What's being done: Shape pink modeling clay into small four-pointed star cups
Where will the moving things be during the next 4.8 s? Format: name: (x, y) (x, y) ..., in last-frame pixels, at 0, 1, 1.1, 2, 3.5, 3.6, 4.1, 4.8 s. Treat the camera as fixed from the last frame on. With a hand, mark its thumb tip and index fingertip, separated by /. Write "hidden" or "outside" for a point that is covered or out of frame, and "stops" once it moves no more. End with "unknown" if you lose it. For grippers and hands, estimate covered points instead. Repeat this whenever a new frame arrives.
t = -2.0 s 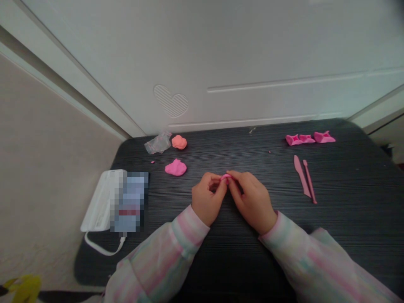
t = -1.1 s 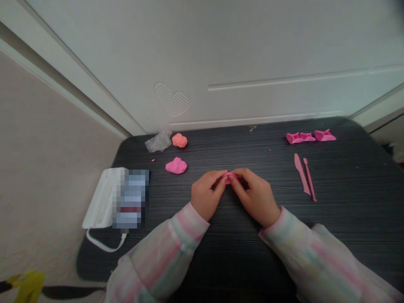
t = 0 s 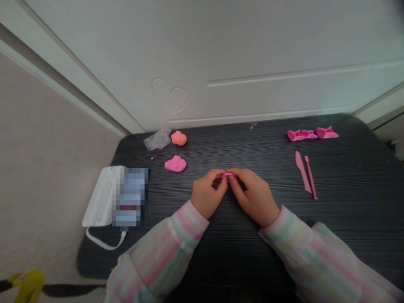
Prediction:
left hand: (227, 179)/(229, 175) (227, 178)/(227, 172) (227, 178)/(228, 174) (225, 176)/(227, 173) (227, 180)/(228, 182) (227, 180)/(225, 185) (227, 178)/(222, 188) (225, 177)/(222, 167)
right hand: (231, 180)/(226, 174) (230, 178)/(228, 177) (230, 178)/(229, 177) (228, 179)/(230, 182) stops

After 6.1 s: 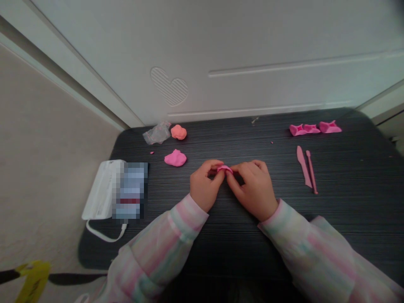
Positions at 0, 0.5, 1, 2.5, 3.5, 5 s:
left hand: (223, 170)/(225, 164) (225, 170)/(222, 178) (226, 170)/(225, 165) (226, 171)/(228, 167) (226, 171)/(226, 171) (225, 171)/(227, 171)
right hand: (229, 173)/(229, 175) (230, 172)/(231, 173) (232, 171)/(233, 173) (229, 173)/(227, 171) (231, 172)/(228, 166) (234, 172)/(230, 166)

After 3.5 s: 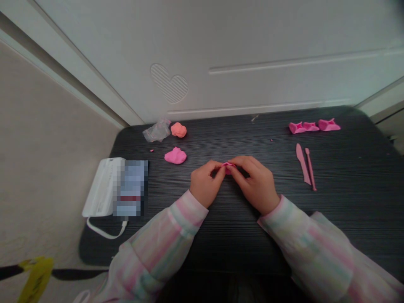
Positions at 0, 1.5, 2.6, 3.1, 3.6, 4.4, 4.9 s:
left hand: (226, 168)/(226, 168) (225, 168)/(227, 168) (229, 169)/(226, 176) (227, 168)/(227, 178) (222, 164)/(228, 169) (226, 170)/(225, 168) (228, 174)/(227, 174)
right hand: (230, 169)/(228, 163) (234, 169)/(230, 163) (231, 166)/(234, 175) (230, 166)/(228, 168) (238, 165)/(232, 157) (236, 168)/(228, 168) (233, 177)/(229, 178)

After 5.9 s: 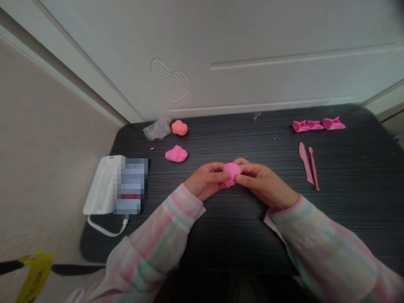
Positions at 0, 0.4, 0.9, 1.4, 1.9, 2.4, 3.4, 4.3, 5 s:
small flattened pink clay piece: (232, 173) (233, 177) (233, 173) (235, 172) (234, 172) (230, 166) (228, 164) (232, 163) (225, 168)
left hand: (231, 176)/(232, 172) (233, 181)/(234, 179) (233, 177)/(235, 174) (231, 177)/(234, 174) (230, 175)/(231, 171) (231, 176)/(233, 171) (234, 175)/(234, 171) (234, 175)/(233, 169) (216, 156)/(229, 158)
right hand: (235, 178)/(231, 180) (239, 179)/(236, 180) (235, 179)/(232, 180) (244, 170)/(240, 178) (243, 166)/(238, 171) (237, 175)/(234, 177) (238, 167)/(235, 171) (242, 167)/(240, 171) (237, 174)/(225, 170)

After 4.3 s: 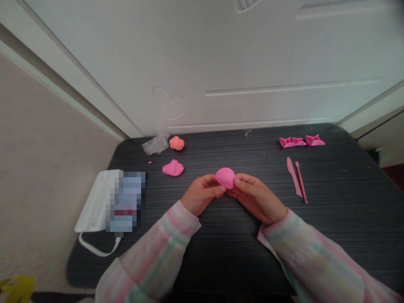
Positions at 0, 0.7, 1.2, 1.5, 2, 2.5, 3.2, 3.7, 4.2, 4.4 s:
left hand: (227, 189)/(227, 184) (211, 170)/(223, 173) (220, 179)/(225, 167) (221, 185)/(226, 177) (220, 182)/(223, 175) (219, 184)/(225, 179) (219, 183)/(221, 180) (220, 183)/(222, 178) (221, 183)/(224, 181) (221, 182)/(224, 182)
right hand: (234, 182)/(232, 186) (231, 188)/(219, 184) (225, 184)/(225, 181) (229, 184)/(227, 182) (230, 181)/(227, 178) (230, 182)/(225, 176) (230, 183)/(225, 174) (229, 183)/(224, 173) (227, 182)/(225, 179) (226, 183)/(224, 181)

